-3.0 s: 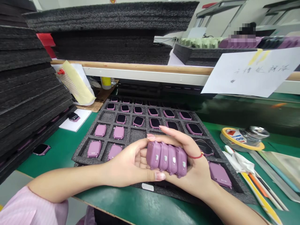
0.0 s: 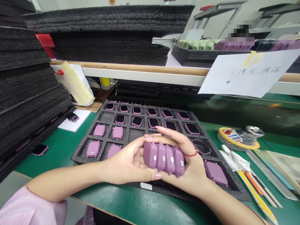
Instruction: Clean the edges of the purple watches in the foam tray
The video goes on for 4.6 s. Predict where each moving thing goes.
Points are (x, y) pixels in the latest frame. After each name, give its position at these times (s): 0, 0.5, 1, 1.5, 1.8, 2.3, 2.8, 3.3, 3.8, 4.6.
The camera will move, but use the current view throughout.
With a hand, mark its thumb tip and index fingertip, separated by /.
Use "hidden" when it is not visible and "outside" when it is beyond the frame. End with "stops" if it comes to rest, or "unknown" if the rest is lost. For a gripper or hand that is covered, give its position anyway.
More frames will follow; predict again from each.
stack of purple watches: (164, 159) (162, 159) (152, 161) (157, 159) (156, 159) (153, 161) (150, 161) (153, 167) (152, 167) (154, 164)
left hand: (165, 178)/(165, 144) (166, 178)/(163, 145) (173, 185)/(165, 149) (154, 134)/(160, 151) (154, 133)/(156, 156) (170, 187)/(164, 149) (163, 177)/(158, 144) (166, 182)/(167, 149) (164, 184)/(161, 140) (164, 181)/(159, 132)
right hand: (147, 167)/(157, 128) (146, 170)/(157, 130) (142, 172)/(153, 129) (141, 166)/(157, 123) (141, 166)/(157, 122) (143, 171)/(156, 129) (149, 169)/(141, 141) (171, 146)/(149, 128) (140, 184)/(151, 140) (177, 164)/(177, 140)

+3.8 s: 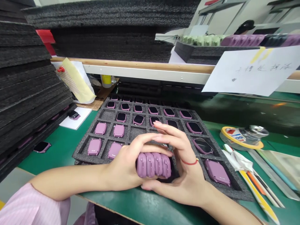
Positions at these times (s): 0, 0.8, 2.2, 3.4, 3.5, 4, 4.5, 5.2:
stack of purple watches: (154, 166) (156, 163) (148, 157) (150, 162) (150, 162) (150, 161) (149, 161) (152, 163)
white cleaning cloth: (240, 161) (240, 161) (240, 161) (176, 164) (175, 163) (175, 164) (177, 164) (226, 177)
left hand: (165, 183)/(163, 139) (166, 180)/(161, 130) (166, 172)/(159, 146) (168, 179)/(165, 159) (167, 179)/(164, 158) (168, 180)/(163, 159) (168, 180)/(163, 159) (168, 180)/(165, 160)
right hand: (142, 183)/(153, 138) (179, 163)/(181, 139) (189, 150)/(182, 139) (173, 163)/(169, 165) (172, 163)/(169, 166) (174, 164)/(169, 167) (175, 159)/(173, 162) (211, 168)/(213, 171)

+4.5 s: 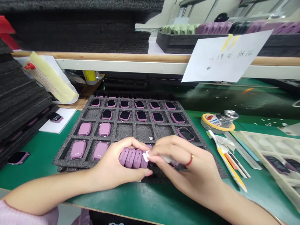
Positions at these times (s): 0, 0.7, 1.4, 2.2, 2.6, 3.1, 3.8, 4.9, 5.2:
stack of purple watches: (134, 158) (136, 159) (135, 158) (135, 159) (133, 158) (136, 159) (136, 158) (135, 162) (134, 167)
white cleaning cloth: (157, 157) (201, 163) (164, 161) (223, 136) (222, 144) (220, 155) (150, 157) (209, 124) (201, 134)
left hand: (152, 174)/(146, 154) (152, 173)/(149, 155) (153, 174)/(147, 155) (153, 174)/(148, 155) (152, 170)/(147, 153) (153, 174)/(148, 154) (154, 175)/(147, 154) (157, 183)/(148, 154) (154, 185)/(148, 154)
right hand: (157, 153)/(154, 157) (189, 156)/(191, 159) (156, 158)/(153, 162) (209, 132)/(214, 131) (229, 137)/(229, 142) (220, 130)/(223, 134) (157, 155)/(152, 159) (199, 118)/(202, 123) (166, 133)/(149, 126)

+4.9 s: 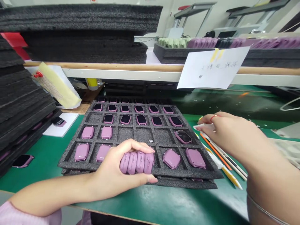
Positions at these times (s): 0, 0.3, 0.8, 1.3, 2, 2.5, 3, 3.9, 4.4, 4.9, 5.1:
stack of purple watches: (137, 162) (135, 166) (137, 161) (145, 150) (141, 158) (136, 158) (137, 163) (133, 152) stops
white cleaning cloth: (204, 128) (198, 136) stops
left hand: (157, 181)/(148, 155) (154, 183)/(148, 154) (148, 182)/(153, 148) (158, 193)/(131, 119) (158, 182)/(151, 150) (157, 180)/(148, 144) (151, 179)/(151, 153) (133, 142)/(147, 147) (127, 140)/(147, 149) (126, 142)/(144, 143) (127, 144)/(145, 142)
right hand: (194, 121)/(197, 127) (164, 134)/(149, 129) (124, 181)/(127, 128) (128, 165)/(134, 131) (128, 171)/(133, 126) (128, 184)/(132, 131) (133, 189)/(127, 139) (151, 139)/(154, 144) (133, 167)/(134, 138) (151, 150)/(154, 122) (163, 151)/(155, 151)

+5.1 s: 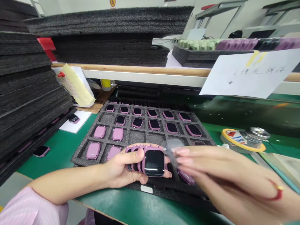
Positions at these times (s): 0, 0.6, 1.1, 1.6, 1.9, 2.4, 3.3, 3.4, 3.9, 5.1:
stack of purple watches: (148, 161) (138, 159) (137, 157) (138, 156) (141, 154) (139, 157) (143, 159) (144, 159) (144, 159) (138, 154)
purple smartwatch: hidden (152, 163) (154, 160) (151, 137) (151, 137) (156, 140) stops
left hand: (144, 150)/(162, 149) (151, 155)/(158, 150) (151, 146)/(154, 148) (142, 139)/(152, 146) (140, 132)/(152, 146) (140, 133)/(153, 150) (143, 134)/(158, 152) (143, 134)/(158, 152) (143, 135)/(154, 153) (148, 142)/(150, 150)
right hand: (184, 163)/(178, 162) (151, 179)/(149, 152) (156, 163)/(154, 142) (160, 141)/(155, 130) (153, 142)/(146, 129) (161, 141)/(151, 130) (187, 130)/(190, 138) (196, 130)/(200, 131) (179, 170)/(155, 163) (170, 148)/(168, 131)

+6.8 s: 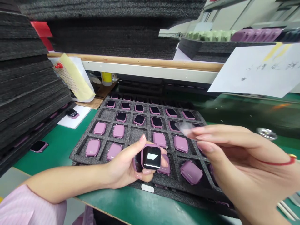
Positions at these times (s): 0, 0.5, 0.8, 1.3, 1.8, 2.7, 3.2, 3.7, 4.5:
stack of purple watches: (150, 157) (148, 157) (138, 160) (140, 156) (147, 170) (148, 158) (149, 158) (147, 157) (147, 156)
purple smartwatch: hidden hidden (156, 163) (162, 140) (136, 134) stops
left hand: (151, 133)/(164, 152) (150, 134)/(160, 159) (152, 139)/(158, 160) (162, 157)/(161, 160) (160, 149)/(160, 179) (151, 136)/(164, 159) (152, 136)/(161, 157) (152, 134)/(157, 155) (149, 131)/(154, 151)
right hand: (190, 140)/(196, 140) (160, 174)/(151, 173) (146, 173)/(149, 146) (159, 145)/(157, 127) (148, 128)/(146, 121) (186, 127)/(186, 131) (172, 153)/(169, 153) (171, 185)/(147, 176) (144, 165)/(150, 144)

